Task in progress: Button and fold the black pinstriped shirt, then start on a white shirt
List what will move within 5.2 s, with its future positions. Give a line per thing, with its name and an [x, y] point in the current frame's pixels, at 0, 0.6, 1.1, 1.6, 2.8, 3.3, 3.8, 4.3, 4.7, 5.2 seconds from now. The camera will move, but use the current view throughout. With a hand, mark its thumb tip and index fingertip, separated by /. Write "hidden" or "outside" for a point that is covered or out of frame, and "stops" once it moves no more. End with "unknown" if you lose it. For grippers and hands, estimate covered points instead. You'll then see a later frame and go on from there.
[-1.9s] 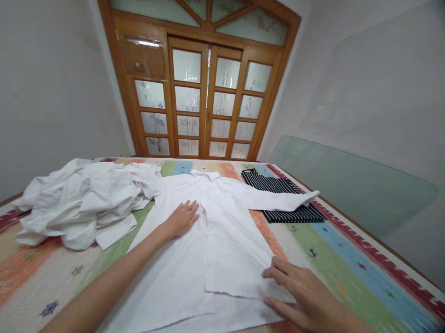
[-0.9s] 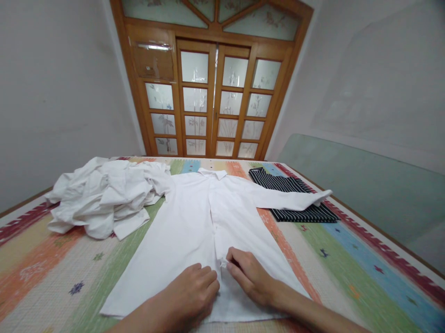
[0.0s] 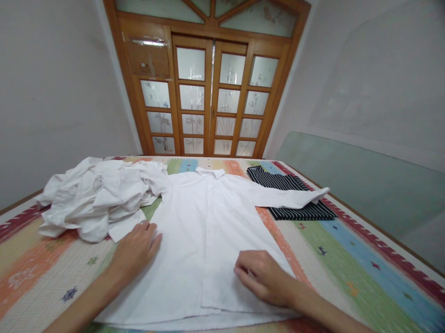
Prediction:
left hand: [160, 236]/[159, 236] [150, 231]/[144, 236] [145, 247]/[143, 247] [144, 249]/[140, 251] [170, 203]/[167, 198] [215, 219]/[216, 208] [216, 229]/[219, 215] stops
right hand: [239, 270]/[244, 279] [274, 246]/[281, 250] [284, 248]/[289, 242] [291, 254]/[296, 245] [268, 201]/[264, 191] [284, 200]/[277, 192] [291, 184]/[283, 180] unknown

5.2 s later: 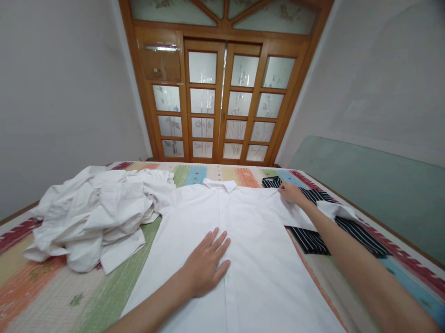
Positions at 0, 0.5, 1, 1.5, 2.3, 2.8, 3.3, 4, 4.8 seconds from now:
white button-up shirt: [224, 246] [224, 245] [221, 251] [221, 251] [221, 251] [221, 251] [221, 251] [214, 246] [215, 244]
left hand: [229, 264]/[235, 240] [220, 249]/[221, 231] [208, 263]/[210, 237] [179, 287]/[180, 251] [178, 273]/[176, 246] [218, 213]/[215, 203] [217, 199]/[209, 190] [216, 196]/[208, 183] [213, 192]/[215, 188]
right hand: [281, 189]/[279, 191] [272, 192]/[271, 190] [232, 220]/[232, 206] [226, 253]/[223, 227] outside unknown

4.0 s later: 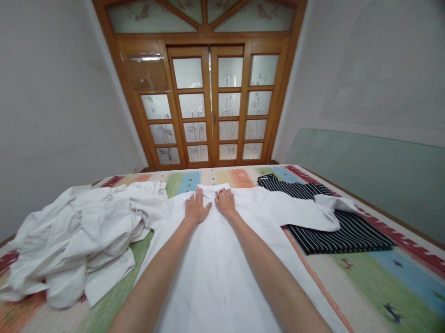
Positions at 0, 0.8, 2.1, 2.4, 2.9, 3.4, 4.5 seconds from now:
left hand: [210, 203]/[201, 190] [207, 199]/[208, 194] [214, 193]/[216, 193] stops

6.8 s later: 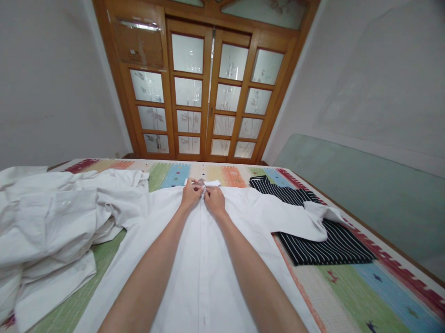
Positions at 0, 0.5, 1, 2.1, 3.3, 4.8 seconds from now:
white button-up shirt: [203, 251] [202, 250] [201, 250] [202, 262] [203, 259] [202, 263]
left hand: [203, 189]/[199, 183] [194, 191]/[199, 191] [193, 191]/[192, 187] [194, 207]/[190, 197] [200, 203]/[202, 200] [200, 204]/[202, 204]
right hand: [206, 192]/[203, 192] [208, 194]/[205, 190] [206, 194]/[205, 188] [205, 213]/[204, 203] [207, 201]/[205, 204] [210, 202]/[205, 204]

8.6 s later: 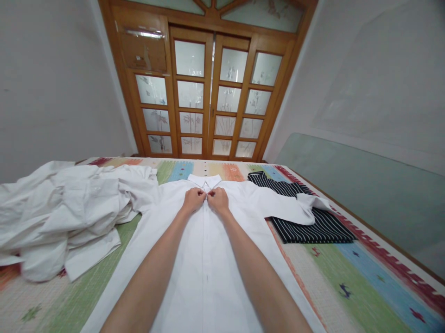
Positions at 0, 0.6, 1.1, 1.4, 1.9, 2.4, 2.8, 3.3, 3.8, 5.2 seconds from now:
left hand: [203, 195]/[205, 197] [203, 195]/[206, 198] [204, 195]/[205, 198] [203, 195]/[205, 198] [202, 194]/[203, 196] [202, 194]/[204, 194] [203, 195]/[205, 194] [203, 193]/[203, 195] [201, 194]/[202, 184] [202, 193]/[200, 186]
right hand: [210, 195]/[208, 196] [210, 194]/[209, 196] [210, 194]/[208, 196] [210, 194]/[207, 196] [209, 194]/[208, 195] [207, 194]/[206, 194] [208, 194]/[206, 195] [211, 194]/[207, 194] [207, 195]/[205, 188] [207, 183]/[205, 182]

